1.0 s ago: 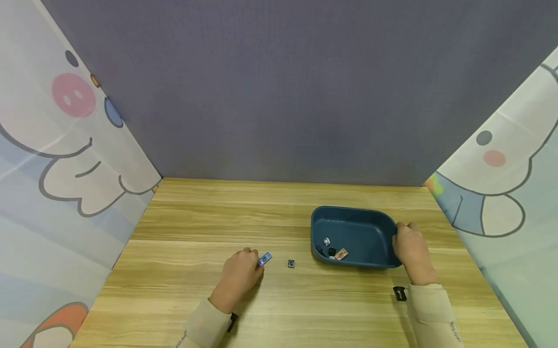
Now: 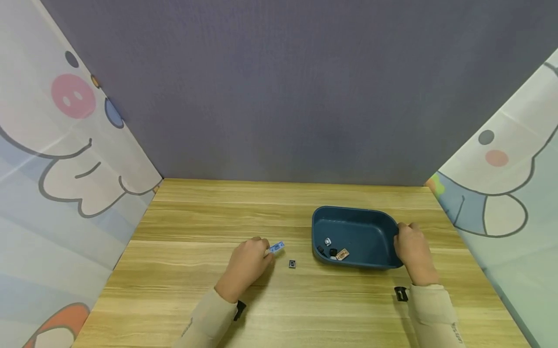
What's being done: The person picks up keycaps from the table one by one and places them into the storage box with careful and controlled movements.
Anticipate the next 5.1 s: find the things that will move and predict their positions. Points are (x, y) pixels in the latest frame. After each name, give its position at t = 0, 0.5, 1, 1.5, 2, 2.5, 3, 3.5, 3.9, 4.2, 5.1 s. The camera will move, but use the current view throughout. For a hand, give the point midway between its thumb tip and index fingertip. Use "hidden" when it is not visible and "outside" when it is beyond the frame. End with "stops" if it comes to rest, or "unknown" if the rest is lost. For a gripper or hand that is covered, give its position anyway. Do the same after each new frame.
long light blue keycap: (276, 247) (312, 229) (342, 227) (342, 240) stops
small gray square keycap: (292, 264) (292, 264) (292, 264) (292, 264) (292, 264) (292, 264) (292, 264) (292, 264) (292, 263) (293, 261) (328, 241)
left hand: (268, 258) (305, 239) (336, 235) (339, 239) (332, 235) (302, 246) (290, 260) (287, 272) (287, 272) (287, 268) (325, 248)

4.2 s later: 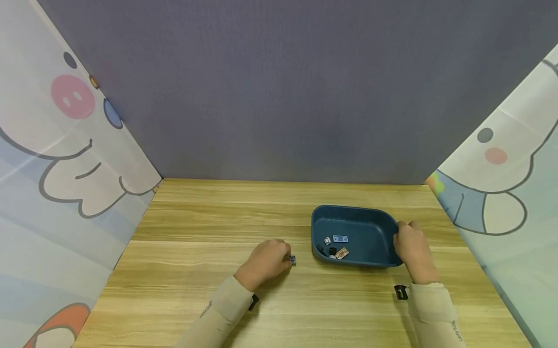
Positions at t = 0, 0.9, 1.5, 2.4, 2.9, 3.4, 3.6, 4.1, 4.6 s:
small gray square keycap: (293, 260) (327, 240) (330, 247) stops
left hand: (286, 267) (324, 247) (327, 247) (279, 252) (254, 267) (240, 288) (239, 294) stops

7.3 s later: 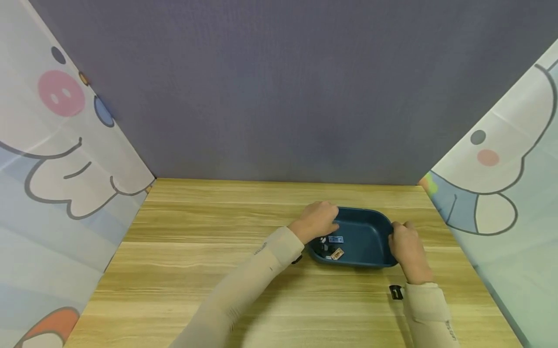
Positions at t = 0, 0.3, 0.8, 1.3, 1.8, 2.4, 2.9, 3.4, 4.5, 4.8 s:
small black keycap: (247, 275) (247, 275) (247, 275) (247, 275) (247, 275) (247, 275) (247, 275) (247, 274) (310, 237) (335, 230)
left hand: (337, 230) (324, 235) (291, 249) (261, 261) (243, 281) (242, 285) (246, 284) (245, 283) (312, 244) (339, 238)

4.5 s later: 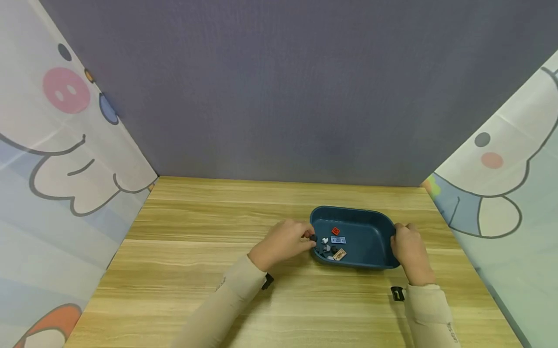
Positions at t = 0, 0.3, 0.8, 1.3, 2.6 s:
small black keycap: (312, 238) (338, 231) (364, 237) hidden (357, 251)
left hand: (315, 245) (341, 239) (369, 244) (372, 244) (317, 232)

